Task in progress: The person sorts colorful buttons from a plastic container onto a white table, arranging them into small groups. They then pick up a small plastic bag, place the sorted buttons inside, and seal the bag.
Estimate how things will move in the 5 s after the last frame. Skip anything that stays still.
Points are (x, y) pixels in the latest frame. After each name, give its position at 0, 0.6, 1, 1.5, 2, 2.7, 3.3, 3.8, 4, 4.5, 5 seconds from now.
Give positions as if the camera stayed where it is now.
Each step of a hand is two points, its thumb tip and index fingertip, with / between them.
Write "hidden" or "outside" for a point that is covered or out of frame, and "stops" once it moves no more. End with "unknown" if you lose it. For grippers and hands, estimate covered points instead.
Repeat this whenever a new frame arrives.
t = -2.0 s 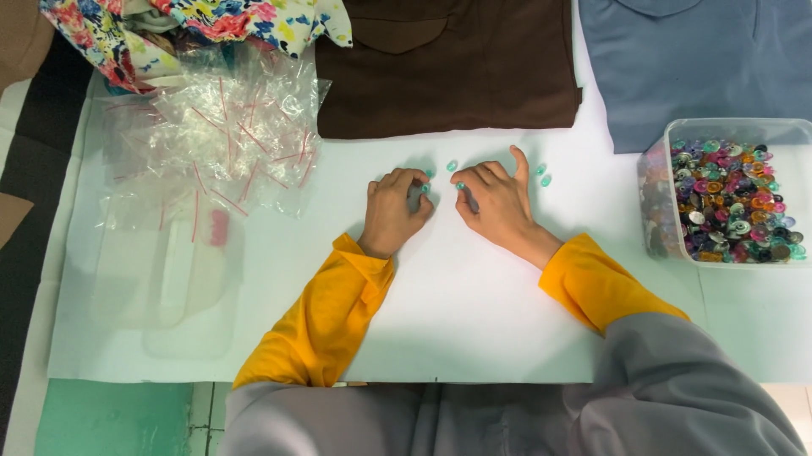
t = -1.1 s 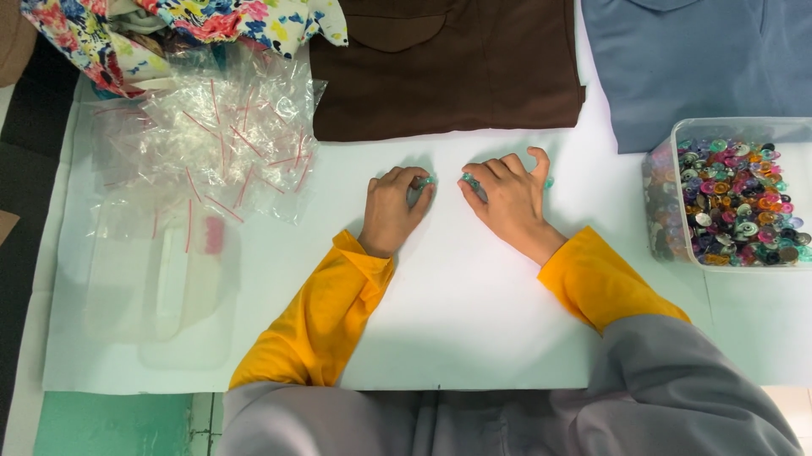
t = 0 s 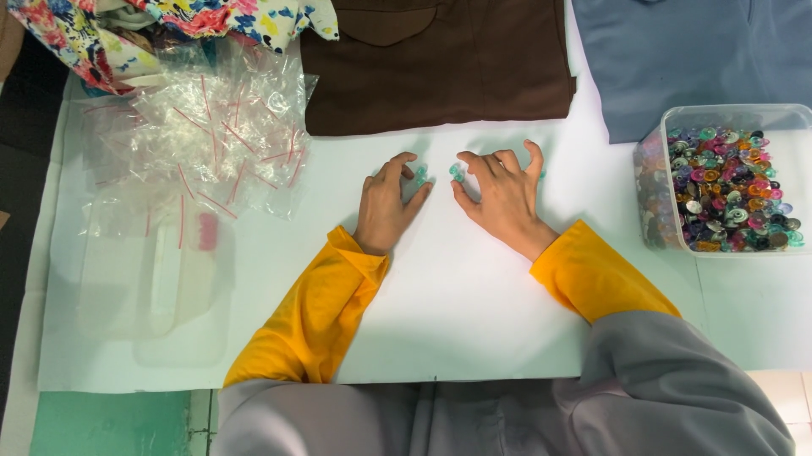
left hand: (427, 187)/(413, 159) (420, 189)/(419, 168) (421, 185)/(419, 162) (671, 226)/(696, 195) (685, 206)/(691, 169) (722, 153)/(728, 149) (683, 192)/(691, 191) (674, 182)/(673, 179) (678, 176)/(679, 179) (717, 169)/(729, 158) (677, 192)/(687, 186)
right hand: (457, 177)/(461, 159) (452, 182)/(453, 165) (517, 153)/(515, 148) (701, 202)/(706, 173) (680, 229)/(707, 158) (778, 173)/(776, 164) (792, 170)/(803, 149) (737, 203)/(739, 177) (748, 189)/(752, 170) (787, 170)/(774, 164) (798, 160)/(806, 140)

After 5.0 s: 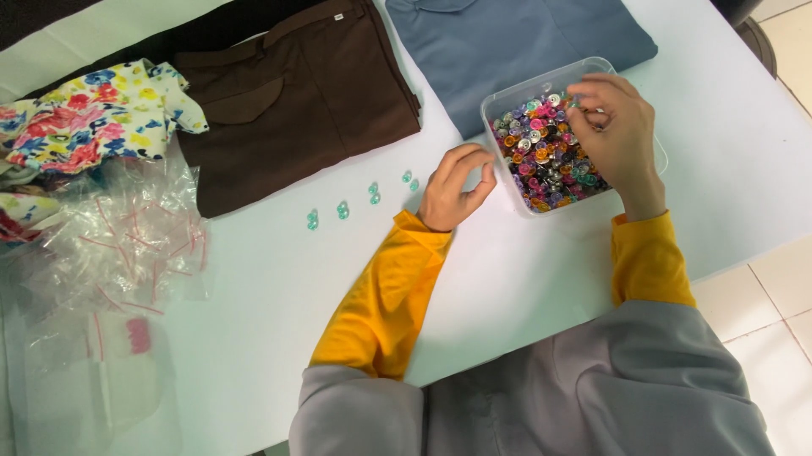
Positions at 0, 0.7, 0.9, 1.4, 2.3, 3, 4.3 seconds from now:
small clear zip bag: hidden hidden hidden hidden hidden (191, 298) (267, 246)
teal button: hidden (242, 247) (276, 250) (299, 243) (279, 253) stops
teal button: hidden (339, 192) (297, 219) (307, 232) (275, 247) stops
left hand: (487, 164)/(490, 157) (244, 249)/(237, 243) (282, 253)/(276, 244) (300, 248)/(298, 237) (219, 318)/(201, 307) (215, 314)/(211, 307) (260, 255)/(263, 252)
right hand: (572, 107)/(568, 90) (343, 199)/(331, 186) (306, 223)/(296, 218) (311, 231)/(306, 227) (229, 315)/(208, 294) (215, 306)/(210, 298) (302, 270)/(298, 245)

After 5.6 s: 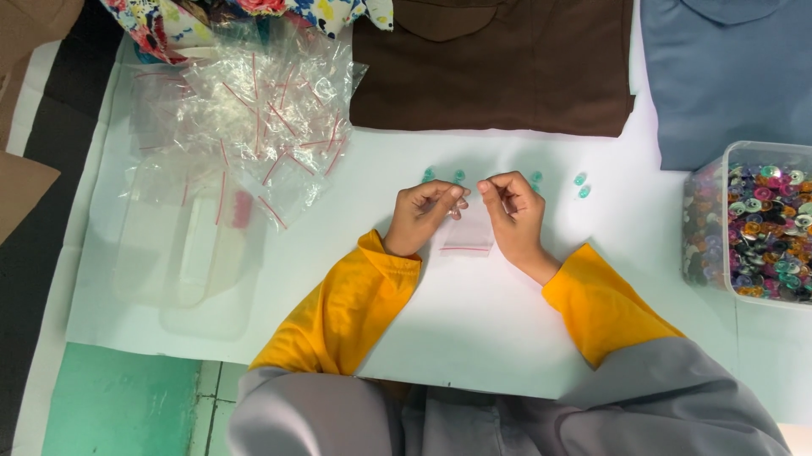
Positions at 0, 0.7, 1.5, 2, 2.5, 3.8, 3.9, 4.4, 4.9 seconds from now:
small clear zip bag: (466, 223) (460, 205) (462, 186) (463, 218) (455, 198) (449, 206) (450, 204) (400, 171) (407, 174)
teal button: (428, 179) (428, 179) (428, 179) (428, 179) (428, 179) (428, 179) (428, 179) (428, 179) (447, 172)
teal button: (429, 172) (429, 172) (429, 172) (429, 172) (429, 172) (429, 172) (429, 172) (429, 172) (452, 169)
left hand: (460, 191)/(466, 198) (431, 170)/(455, 175) (419, 183)/(387, 156) (486, 240)/(477, 183) (471, 210)/(455, 166) (472, 224)/(458, 173) (471, 226)/(459, 176) (421, 186)/(408, 127) (411, 162)/(393, 120)
right hand: (486, 180)/(487, 194) (480, 189)/(480, 182) (496, 181)/(491, 195) (471, 204)/(475, 203) (478, 198)/(471, 184) (485, 213)/(460, 186) (477, 221)/(457, 185) (473, 220)/(457, 179) (429, 193)/(420, 188)

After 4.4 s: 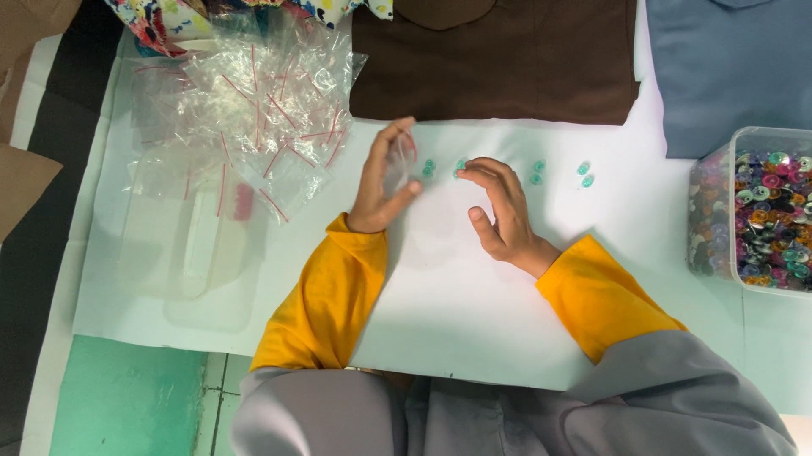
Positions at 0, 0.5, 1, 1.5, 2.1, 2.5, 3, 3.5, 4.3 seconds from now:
small clear zip bag: (402, 162) (409, 166) (431, 178) (459, 203) (449, 193) (459, 219) (448, 230) (444, 234) (414, 182)
teal button: (426, 172) (448, 164) (471, 155) (485, 175) (476, 179) (505, 145) (465, 213) (457, 223) (419, 208)
teal button: (429, 165) (454, 161) (481, 157) (495, 173) (485, 182) (515, 147) (469, 216) (459, 226) (422, 208)
left hand: (423, 178)/(411, 118) (414, 154)/(395, 112) (428, 157)/(433, 141) (459, 183)/(467, 166) (477, 210)/(454, 152) (440, 200)/(494, 191) (439, 209)/(478, 208) (435, 215)/(479, 211) (388, 155)/(441, 148)
right hand: (475, 211)/(460, 170) (431, 185)/(423, 180) (473, 163)/(470, 146) (492, 181)/(485, 172) (475, 185)/(473, 170) (502, 155)/(501, 138) (483, 205)/(463, 204) (467, 212)/(459, 213) (473, 173)/(460, 152)

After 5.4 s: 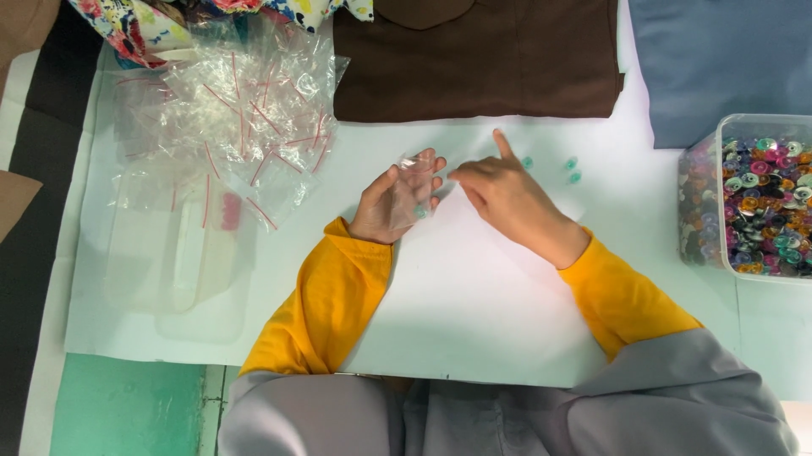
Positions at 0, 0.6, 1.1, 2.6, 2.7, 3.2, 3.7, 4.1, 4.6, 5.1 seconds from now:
small clear zip bag: (412, 191) (434, 212) (417, 183) (466, 155) (484, 157) (514, 183) (496, 156) (515, 176) (490, 148) (517, 125)
pair of teal buttons: (527, 162) hidden hidden (529, 166) (543, 148) hidden hidden hidden hidden hidden
pair of teal buttons: (572, 170) (572, 170) (572, 170) hidden hidden hidden (560, 167) (555, 137) hidden hidden
left hand: (394, 161)/(434, 154) (413, 190)/(463, 185) (381, 156)/(429, 144) (440, 124)/(485, 121) (462, 127)/(503, 124) (506, 158)/(536, 157) (471, 125)/(516, 121) (503, 157)/(533, 142) (453, 116)/(496, 117) (507, 140)/(510, 119)
right hand: (464, 183)/(454, 178) (460, 181)/(453, 161) (492, 183)/(480, 180) (523, 173)/(523, 179) (532, 154)/(533, 156) (546, 158)/(531, 142) (564, 174)/(560, 173) (548, 143)/(543, 128) (523, 147)/(537, 123) (510, 139)/(509, 139)

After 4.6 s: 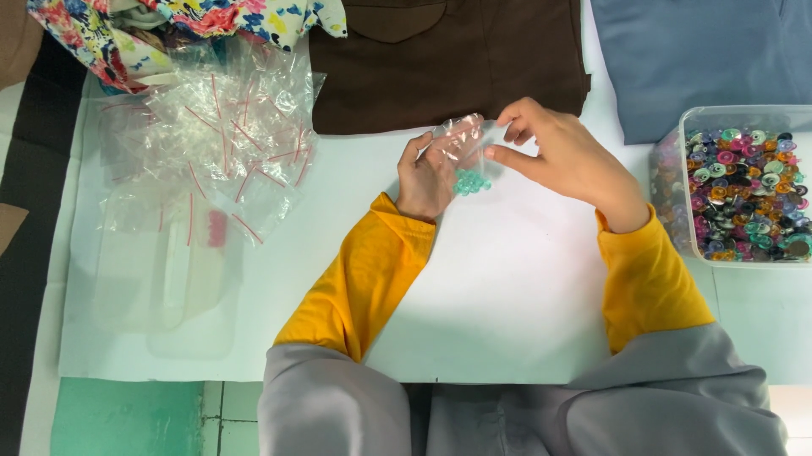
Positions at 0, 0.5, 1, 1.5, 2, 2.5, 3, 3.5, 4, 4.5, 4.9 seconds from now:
small clear zip bag: (463, 155) (487, 131) (488, 136) (491, 123) (495, 128) (501, 128) (499, 128) (497, 133) (497, 136) (498, 130) (493, 131)
left hand: (425, 126)/(466, 124) (478, 146)/(480, 125) (474, 156)/(475, 136) (475, 162)/(476, 145) (476, 165)/(475, 142) (470, 161)/(469, 153) (472, 161)/(471, 152) (477, 162)/(476, 152) (485, 176)/(479, 154) (483, 169)/(477, 149) (482, 169)/(478, 153)
right hand: (490, 152)/(504, 128) (481, 144)/(482, 145) (481, 160)/(482, 140) (491, 151)/(493, 128) (491, 157)/(489, 134) stops

